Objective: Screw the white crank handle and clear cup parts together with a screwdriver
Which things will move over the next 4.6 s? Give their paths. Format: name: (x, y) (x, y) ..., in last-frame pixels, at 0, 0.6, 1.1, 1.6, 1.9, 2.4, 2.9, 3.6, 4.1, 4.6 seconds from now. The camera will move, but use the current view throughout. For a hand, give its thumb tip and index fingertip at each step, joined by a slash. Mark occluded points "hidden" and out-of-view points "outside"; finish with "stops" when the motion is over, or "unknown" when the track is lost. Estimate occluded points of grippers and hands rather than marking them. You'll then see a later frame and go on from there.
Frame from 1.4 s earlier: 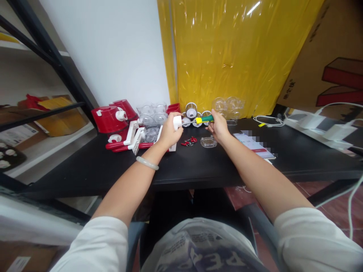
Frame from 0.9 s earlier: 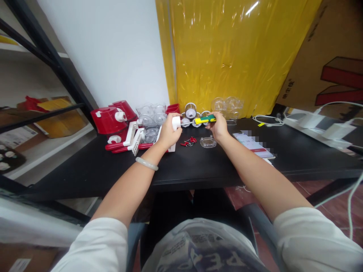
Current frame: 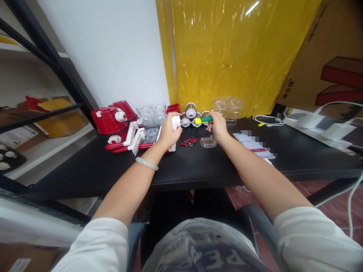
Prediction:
right hand: (210, 108)/(209, 115) (211, 110)/(209, 114) (213, 109)/(209, 113) (210, 107)/(210, 114) (211, 106)/(209, 116) (210, 110)/(208, 114) (215, 108)/(208, 114) (217, 110)/(210, 113) (216, 108)/(209, 114) (211, 107)/(210, 115)

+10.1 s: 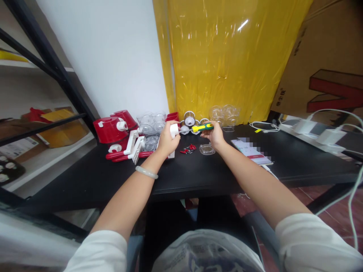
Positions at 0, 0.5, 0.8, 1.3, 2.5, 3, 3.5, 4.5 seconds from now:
white crank handle: (174, 131) (175, 131) (175, 131) (174, 131) (164, 131) (172, 132) stops
left hand: (177, 137)/(179, 124) (177, 136)/(179, 124) (177, 136)/(179, 124) (176, 137)/(178, 124) (171, 128)/(164, 123) (174, 132)/(176, 125) (175, 134)/(176, 122) (174, 136)/(175, 124)

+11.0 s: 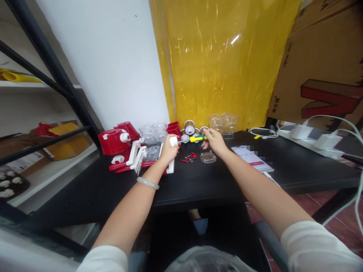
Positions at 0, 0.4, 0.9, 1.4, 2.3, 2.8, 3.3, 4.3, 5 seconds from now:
white crank handle: (174, 142) (172, 141) (171, 141) (172, 140) (170, 140) (172, 140) (167, 141) (164, 139) (165, 142)
left hand: (177, 149)/(177, 138) (175, 147)/(176, 135) (174, 147)/(174, 136) (174, 145)/(176, 133) (176, 146)/(173, 135) (178, 144)/(176, 133) (174, 140)/(166, 133) (171, 138)/(164, 131) (171, 140)/(166, 135)
right hand: (201, 129)/(204, 136) (204, 131)/(204, 130) (199, 131)/(202, 133) (203, 127)/(205, 141) (202, 130)/(202, 131) (210, 124)/(206, 127) (204, 130)/(204, 130) (204, 135)/(202, 132) (199, 128)/(202, 139)

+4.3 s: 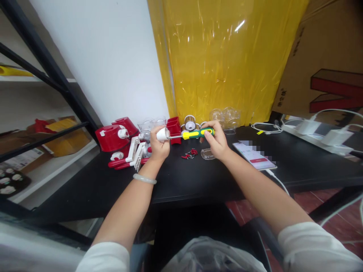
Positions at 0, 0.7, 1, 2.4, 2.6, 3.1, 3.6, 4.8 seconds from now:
white crank handle: (162, 135) (164, 138) (165, 134) (167, 140) (168, 140) (172, 139) (171, 147) (164, 147)
green and yellow screwdriver: (192, 134) (193, 137) (194, 134) (208, 134) (206, 136) (205, 139) stops
left hand: (170, 135)/(162, 127) (170, 136)/(164, 131) (170, 136)/(166, 127) (175, 131)/(172, 123) (177, 134)/(176, 125) (181, 138)/(178, 128) (178, 147)/(172, 138) (171, 151)/(172, 142)
right hand: (204, 131)/(202, 128) (200, 124)/(203, 135) (202, 125)/(202, 129) (215, 130)/(214, 130) (214, 131)/(211, 132) (211, 137)/(209, 136) (216, 145)/(209, 138) (239, 114)/(237, 114)

